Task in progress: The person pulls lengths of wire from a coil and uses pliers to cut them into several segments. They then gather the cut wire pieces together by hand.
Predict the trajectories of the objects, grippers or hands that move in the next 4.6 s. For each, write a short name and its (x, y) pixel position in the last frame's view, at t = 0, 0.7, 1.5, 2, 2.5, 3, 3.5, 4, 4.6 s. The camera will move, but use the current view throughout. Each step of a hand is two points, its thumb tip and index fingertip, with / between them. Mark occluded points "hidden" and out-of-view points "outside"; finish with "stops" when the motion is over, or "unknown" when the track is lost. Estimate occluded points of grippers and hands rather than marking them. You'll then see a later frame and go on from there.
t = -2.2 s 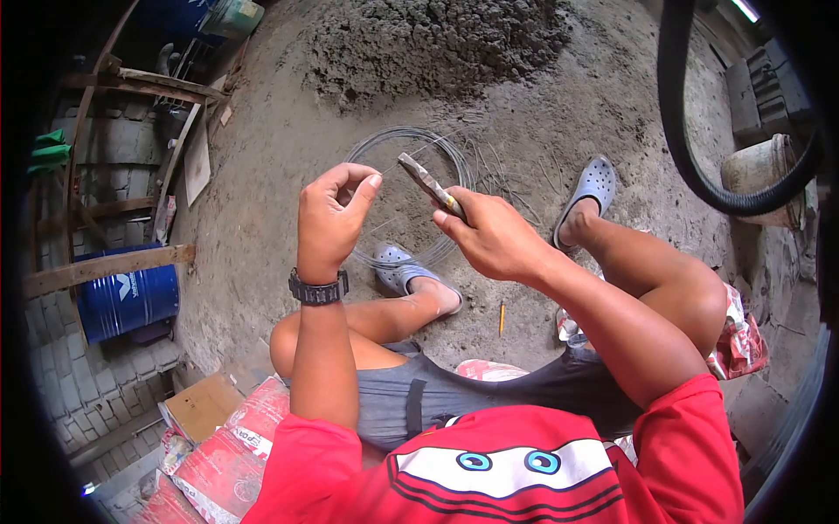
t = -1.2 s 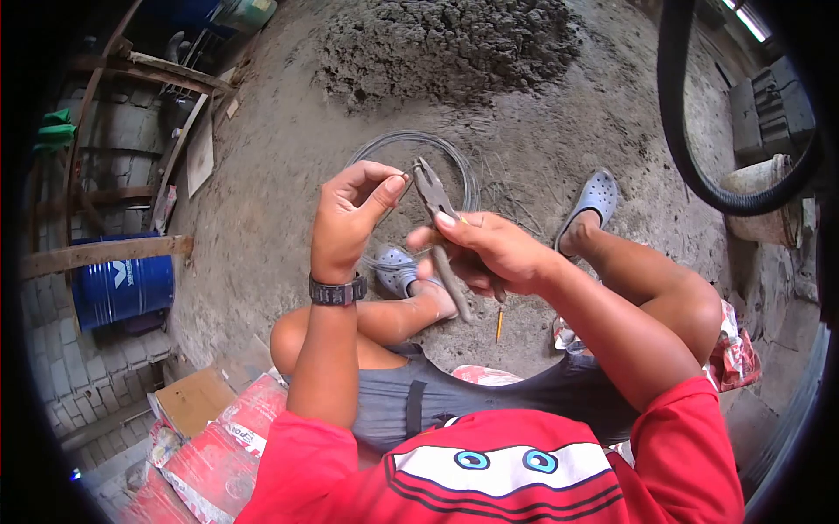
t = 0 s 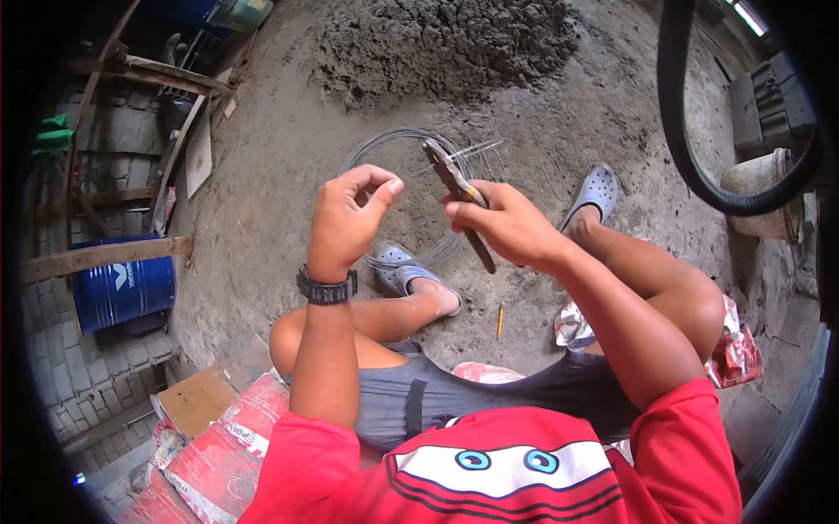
pliers with yellow-banded handles: (460, 190) (455, 187) (498, 186) (488, 210) (415, 286) (386, 353) (460, 212) (452, 213) (456, 198)
thin length of wire: (404, 183) (397, 181) (358, 165) (342, 161) (325, 160) (325, 158) (375, 170) (407, 181) (391, 175)
left hand: (398, 182)/(395, 186) (391, 181)/(391, 180) (353, 164)/(354, 165) (337, 160)/(337, 163) (317, 165)/(316, 161) (317, 164)/(315, 153) (364, 170)/(364, 167) (396, 182)/(394, 182) (383, 176)/(382, 178)
right hand: (453, 201)/(463, 210) (443, 211)/(459, 225) (480, 194)/(473, 207) (470, 226)/(458, 233) (431, 338)/(403, 334) (428, 371)/(405, 373) (453, 236)/(445, 256) (445, 232)/(446, 241) (452, 221)/(456, 226)

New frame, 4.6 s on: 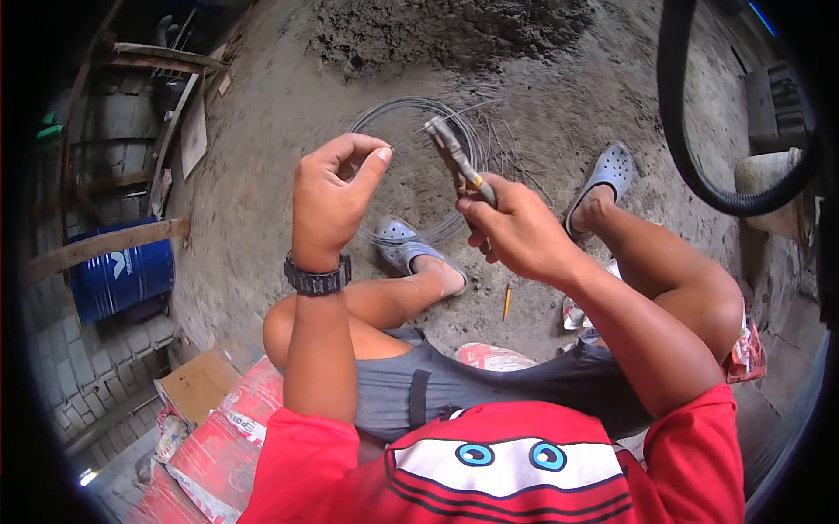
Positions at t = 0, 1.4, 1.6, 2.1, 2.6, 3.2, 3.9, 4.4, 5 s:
pliers with yellow-banded handles: (468, 174) (445, 185) (481, 153) (469, 165) (470, 166) (501, 201) (478, 260) (529, 250) (530, 263)
thin length of wire: (393, 147) (405, 148) (388, 141) (417, 155) (421, 151) (429, 187) (418, 152) (395, 171) (378, 186)
small bunch of cut wire segments: (459, 113) (416, 139) (445, 105) (471, 119) (468, 123) hidden hidden hidden hidden
loose cut wire pieces: (509, 157) (509, 157) (509, 157) (509, 157) (509, 157) (509, 157) (509, 157) (509, 157) (489, 113)
left hand: (383, 149)/(383, 150) (396, 152)/(391, 151) (378, 144)/(373, 147) (409, 155)/(405, 160) (416, 152)/(410, 158) (420, 186)/(415, 187) (428, 139)/(432, 164) (436, 163)/(422, 162) (437, 186)/(412, 170)
right hand: (464, 201)/(467, 206) (445, 189)/(422, 219) (477, 154)/(456, 177) (460, 177)/(475, 198) (458, 178)/(467, 199) (497, 211)/(511, 212) (487, 265)/(487, 258) (529, 255)/(537, 253) (494, 173)/(519, 149)

